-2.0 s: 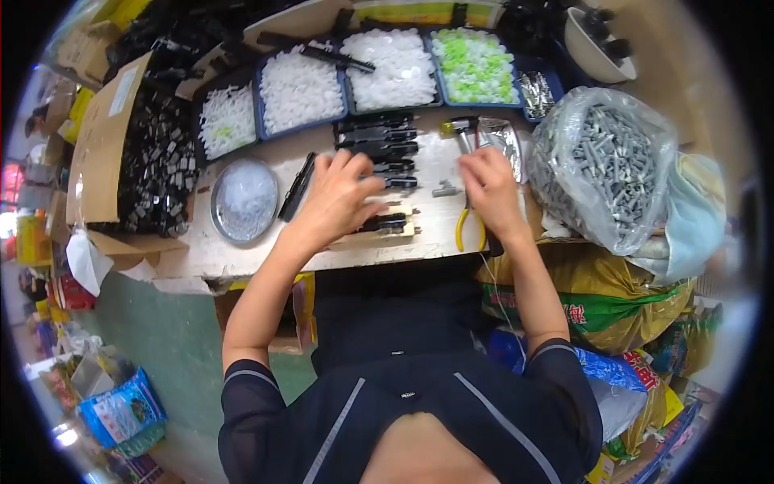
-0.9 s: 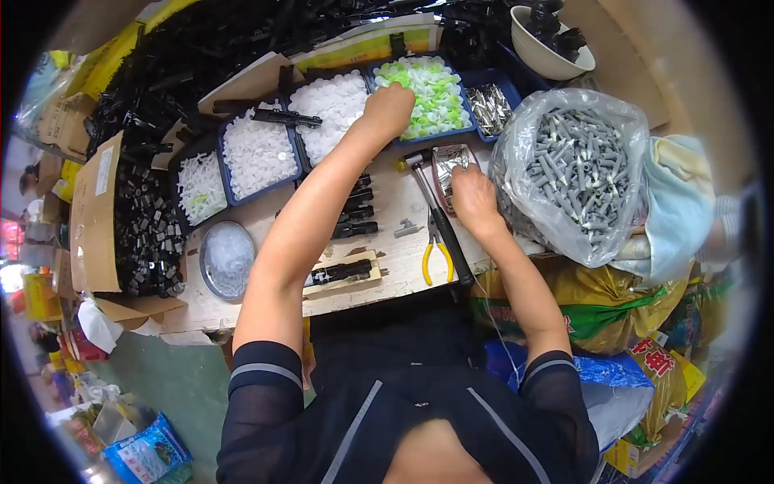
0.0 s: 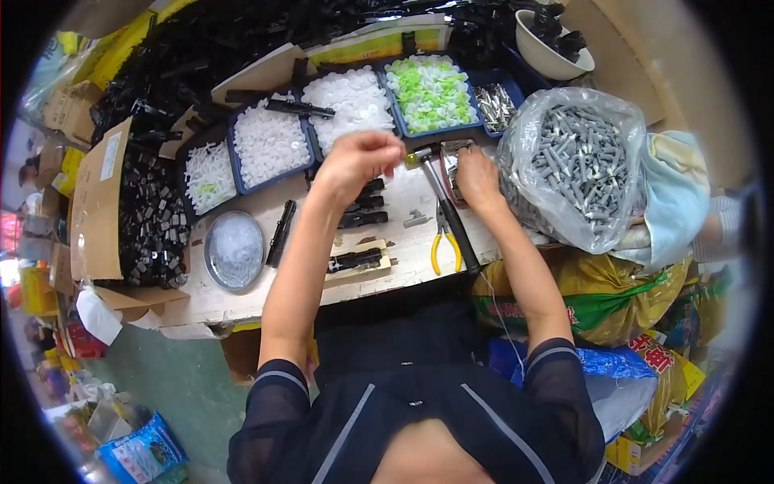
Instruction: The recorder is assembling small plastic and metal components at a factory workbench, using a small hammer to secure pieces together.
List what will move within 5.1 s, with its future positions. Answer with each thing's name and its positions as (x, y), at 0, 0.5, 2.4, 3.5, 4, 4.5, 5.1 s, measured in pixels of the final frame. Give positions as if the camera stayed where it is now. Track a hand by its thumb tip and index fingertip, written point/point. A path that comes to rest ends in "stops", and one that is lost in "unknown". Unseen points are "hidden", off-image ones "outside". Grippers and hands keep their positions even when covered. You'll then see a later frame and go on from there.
small white plastic gear: (398, 150) (358, 264) (348, 271) (347, 258) hidden hidden hidden
thin metal pin: hidden (414, 205) (351, 272) hidden hidden hidden hidden
left hand: (399, 151)/(401, 149) (350, 266)/(354, 257) (346, 275)/(337, 266) (351, 266)/(344, 253) (352, 265)/(347, 256) (234, 195)/(227, 189) (204, 151)/(201, 151)
right hand: (465, 163)/(466, 160) (416, 204)/(410, 199) (359, 272)/(355, 266) (378, 253)/(378, 249) (430, 214)/(430, 208) (431, 219)/(423, 200) (432, 216)/(430, 205)

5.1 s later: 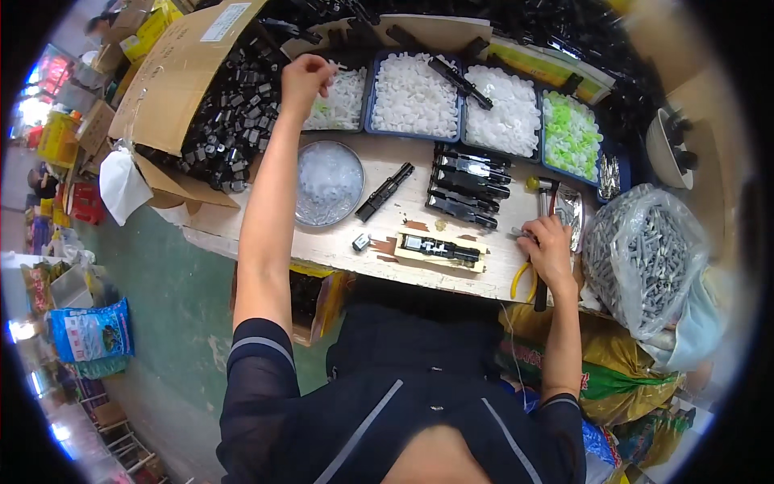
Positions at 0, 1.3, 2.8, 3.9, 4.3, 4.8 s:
small grey plastic piece: (519, 234) (456, 243) (475, 252) (465, 250) stops
small white plastic lever: (331, 71) (365, 211) (425, 241) (443, 243) (443, 246) hidden
left hand: (333, 68)/(329, 66) (352, 214)/(351, 202) (429, 251)/(430, 235) (438, 251)/(438, 248) stops
right hand: (523, 241)/(526, 231) (460, 248)/(459, 233) (481, 260)/(480, 246) (482, 259)/(474, 246) (481, 264)/(470, 257) (529, 57)/(527, 53)

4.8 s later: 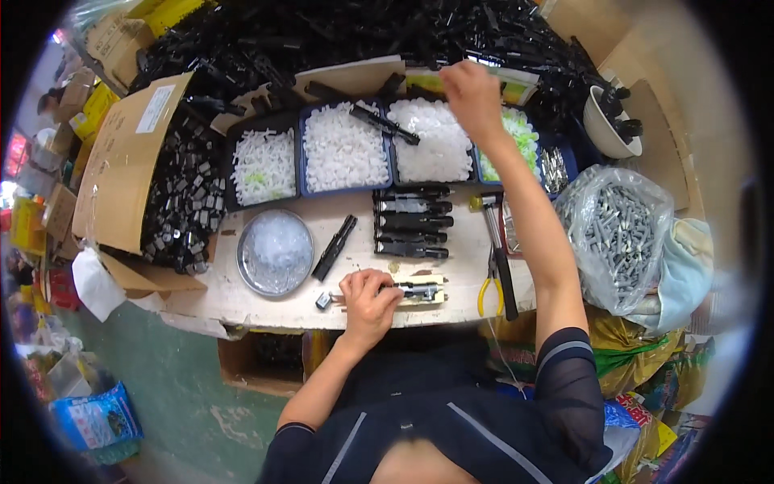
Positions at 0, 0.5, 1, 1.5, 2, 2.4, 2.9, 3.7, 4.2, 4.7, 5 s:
small hammer with yellow head and black grip: (498, 250) (498, 250) (498, 250) (498, 250) (498, 250) (498, 250) (498, 250) (514, 250) (477, 319) (478, 308) (474, 305)
black plastic housing cover: hidden hidden hidden hidden (386, 288) (371, 290) (404, 293) stops
left hand: (399, 296)/(397, 294) (401, 296)/(400, 294) (401, 303)/(400, 299) (404, 296)/(403, 291) (368, 304)/(356, 277) (373, 299)/(365, 267) (370, 300)/(375, 266) (366, 294)/(397, 284) (367, 298)/(399, 286) (375, 297)/(397, 284) (369, 289)/(391, 272)
right hand: (447, 79)/(444, 75) (446, 64)/(426, 36) (502, 22)/(485, 11) (527, 14)/(536, 1) (401, 293)/(385, 271) (388, 296)/(374, 275) (455, 269)/(455, 250) (507, 239)/(512, 237) (457, 306)/(455, 289) (457, 295)/(460, 280) (451, 296)/(455, 287)

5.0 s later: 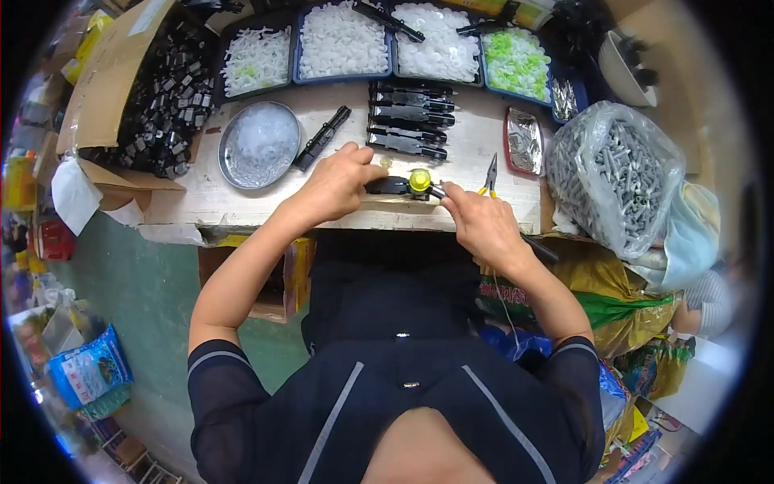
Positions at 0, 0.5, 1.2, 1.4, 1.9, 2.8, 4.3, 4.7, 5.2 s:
small hammer with yellow head and black grip: (474, 211) (444, 194) (435, 184) (500, 177) (492, 177) (502, 184) stops
black plastic housing half: (399, 189) (399, 189) (399, 189) (401, 188) (422, 94) stops
black plastic housing cover: (399, 185) (399, 185) (399, 185) (401, 185) (422, 91) stops
black plastic housing half: (322, 138) (322, 138) (322, 138) (322, 138) (322, 138) (316, 148) (381, 188) (386, 187) (389, 192)
small silver and black block: (305, 195) (305, 195) (305, 195) (305, 195) (305, 195) (305, 195) (356, 185) stops
left hand: (358, 189)/(384, 173) (360, 193)/(372, 147) (361, 201)/(337, 147) (369, 197)/(383, 165) (397, 99)/(403, 91) (219, 165)/(218, 162) (362, 178)/(356, 178) (361, 180)/(356, 176) (355, 64)/(339, 57)
right hand: (448, 203)/(453, 195) (423, 189)/(420, 176) (416, 175)/(410, 160) (496, 169)/(499, 144) (492, 175)/(487, 152) (332, 159)/(326, 158) (396, 187)/(395, 183) (407, 179)/(405, 177) (531, 146)/(532, 143)

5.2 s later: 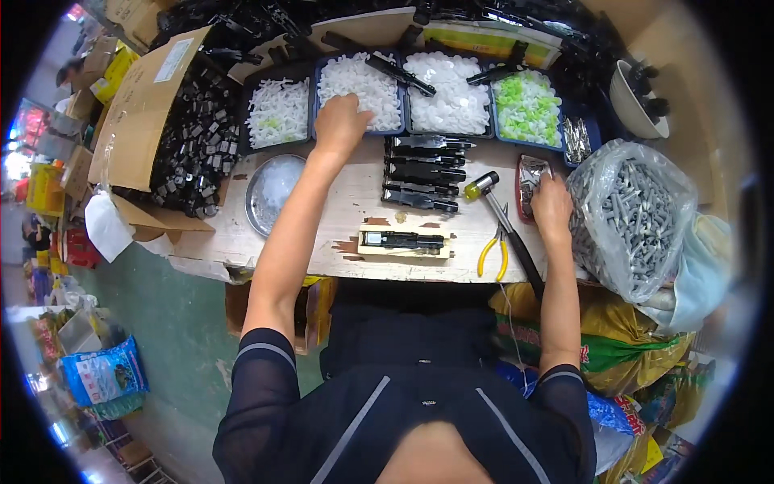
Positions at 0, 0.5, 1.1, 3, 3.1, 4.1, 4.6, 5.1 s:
black plastic housing half: (403, 241) (403, 241) hidden (405, 240) (408, 240) (420, 239) stops
small white plastic gear: hidden (369, 116) (408, 241) hidden hidden hidden hidden hidden
thin metal pin: hidden (536, 176) (409, 233) hidden hidden hidden hidden hidden
small white plastic gear: hidden hidden hidden hidden hidden (436, 106) (418, 240) (413, 249)
thin metal pin: hidden hidden hidden hidden hidden hidden (438, 219) (415, 241)
left hand: (370, 114)/(355, 107) (369, 117)/(371, 112) (409, 248)/(406, 216) (389, 237)/(388, 223) (389, 238)/(387, 224) (435, 107)/(437, 102) (410, 237)/(418, 229) (406, 254)/(416, 242)
right hand: (544, 188)/(545, 184) (538, 182)/(539, 175) (413, 235)/(410, 230) (438, 220)/(436, 212) (464, 208)/(463, 199) (537, 186)/(537, 184) (443, 214)/(437, 208) (419, 233)/(416, 228)

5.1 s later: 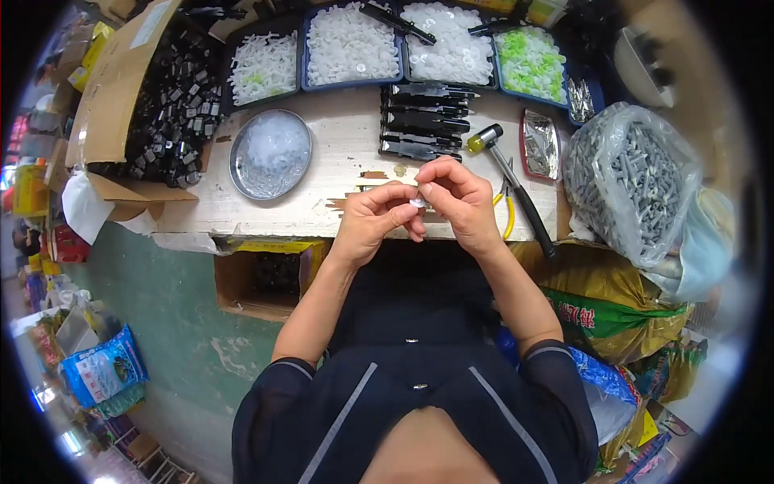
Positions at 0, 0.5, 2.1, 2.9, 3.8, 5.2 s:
small white plastic gear: hidden hidden hidden hidden (458, 189) (395, 187)
left hand: (409, 207)/(420, 195) (407, 208)/(418, 196) (483, 130)/(474, 115) (525, 79)/(517, 74) (447, 185)/(458, 181) (392, 184)/(393, 177)
right hand: (424, 184)/(420, 178) (423, 187)/(418, 182) (533, 161)/(532, 153) (535, 156)/(535, 147) (475, 180)/(474, 175) (427, 188)/(429, 182)

